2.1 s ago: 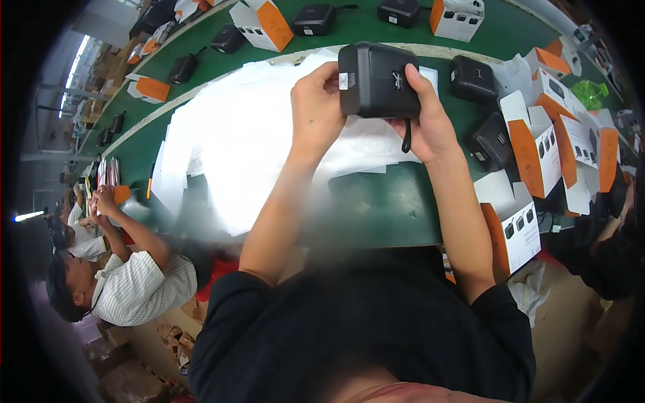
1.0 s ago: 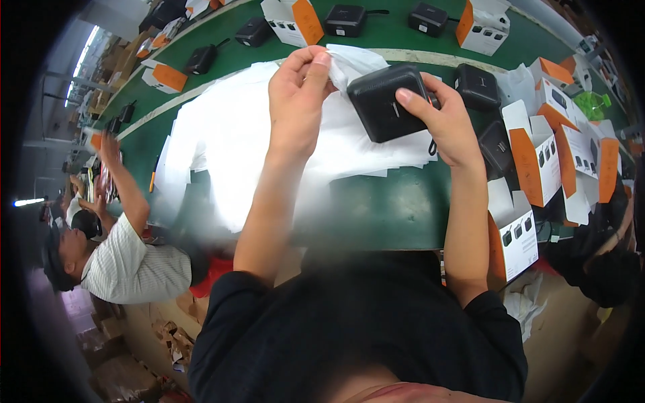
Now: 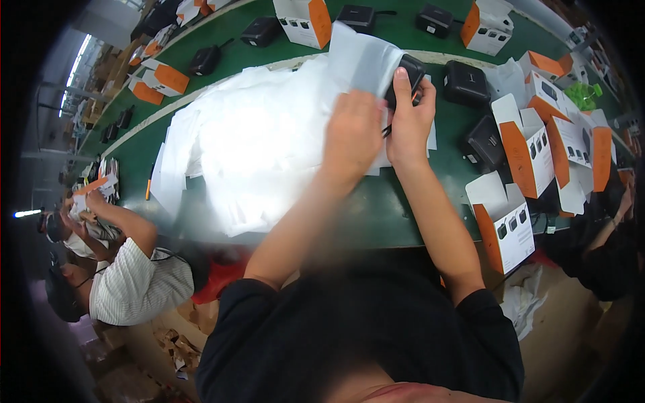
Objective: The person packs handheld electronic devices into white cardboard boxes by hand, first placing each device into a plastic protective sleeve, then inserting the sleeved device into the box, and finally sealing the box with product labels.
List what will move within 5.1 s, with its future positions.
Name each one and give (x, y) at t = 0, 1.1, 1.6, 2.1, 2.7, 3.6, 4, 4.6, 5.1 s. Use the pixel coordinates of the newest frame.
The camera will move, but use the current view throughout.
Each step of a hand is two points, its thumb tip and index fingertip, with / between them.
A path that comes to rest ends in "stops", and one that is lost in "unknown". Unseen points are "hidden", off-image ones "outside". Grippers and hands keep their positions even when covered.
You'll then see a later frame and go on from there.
black handheld device with strap: (398, 79) hidden outside outside hidden hidden hidden hidden hidden
black handheld device with strap: (435, 20) (435, 20) (435, 20) (435, 20) (457, 12) (399, 84) (395, 76) (398, 93) (393, 84)
translucent white plastic sleeve: (363, 62) (384, 85) outside outside stops
translucent white plastic sleeve: hidden hidden hidden hidden (361, 105) (353, 78) (368, 115) (365, 83) (358, 81)
white and orange cardboard box: (303, 21) (303, 21) (346, 19) (354, 6) (407, 3) stops
left hand: (390, 112)/(377, 110) (390, 28)/(393, 38) (325, 1)/(322, 9) outside/(323, 6) (354, 126)/(348, 115) (339, 72)/(341, 72) (358, 81)/(355, 77) (376, 99)/(373, 97) (388, 112)/(381, 109)
right hand: (406, 72)/(405, 76) (378, 73)/(393, 33) (344, 10)/outside (450, 1)/outside (456, 8)/(465, 0) (405, 80)/(391, 75) (411, 78)/(393, 64) (378, 110)/(389, 90) (397, 84)/(404, 82)

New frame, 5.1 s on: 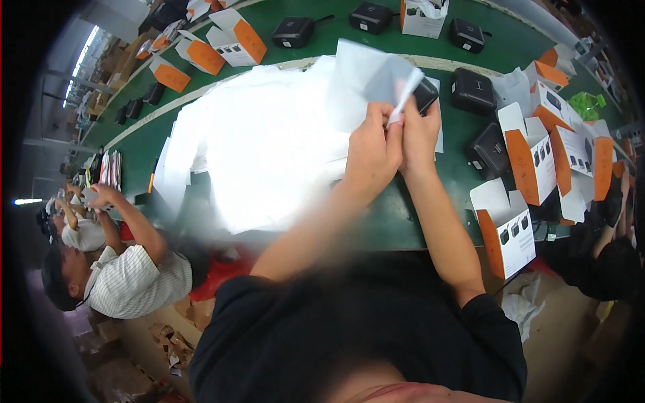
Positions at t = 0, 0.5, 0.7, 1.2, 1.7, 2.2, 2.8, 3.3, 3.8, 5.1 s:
black handheld device with strap: (405, 89) (408, 88) (398, 99) outside (268, 18) hidden hidden hidden hidden hidden
black handheld device with strap: (371, 17) (371, 17) (371, 17) (371, 17) (371, 17) (422, 27) (396, 35) (400, 96) (425, 93) hidden
translucent white plastic sleeve: (371, 85) (395, 99) (381, 99) (231, 1) (243, 15) outside stops
translucent white plastic sleeve: hidden hidden hidden hidden hidden hidden (382, 120) (371, 124) (398, 85) (283, 14)
white and orange cardboard box: (237, 41) (237, 41) (237, 41) (256, 42) (274, 44) (285, 23) stops
white and orange cardboard box: (201, 53) (201, 53) (201, 53) (201, 53) (201, 53) (201, 53) (201, 53) (201, 53) (201, 53) (302, 32)
left hand: (397, 117)/(390, 114) (405, 65)/(399, 68) (406, 58)/(402, 56) (232, 30)/(228, 32) (249, 31)/(254, 39) (263, 34)/(254, 34) (374, 104)/(370, 101) (370, 88)/(370, 85) (410, 103)/(407, 101) (272, 16)/(274, 24)
right hand: (405, 89)/(412, 88) (434, 76)/(435, 66) (398, 111)/(417, 79) (265, 6)/outside (271, 40)/(273, 25) (405, 21)/(421, 24) (402, 26)/(405, 33) (421, 87)/(401, 88) (418, 89)/(419, 88) (281, 30)/(292, 13)

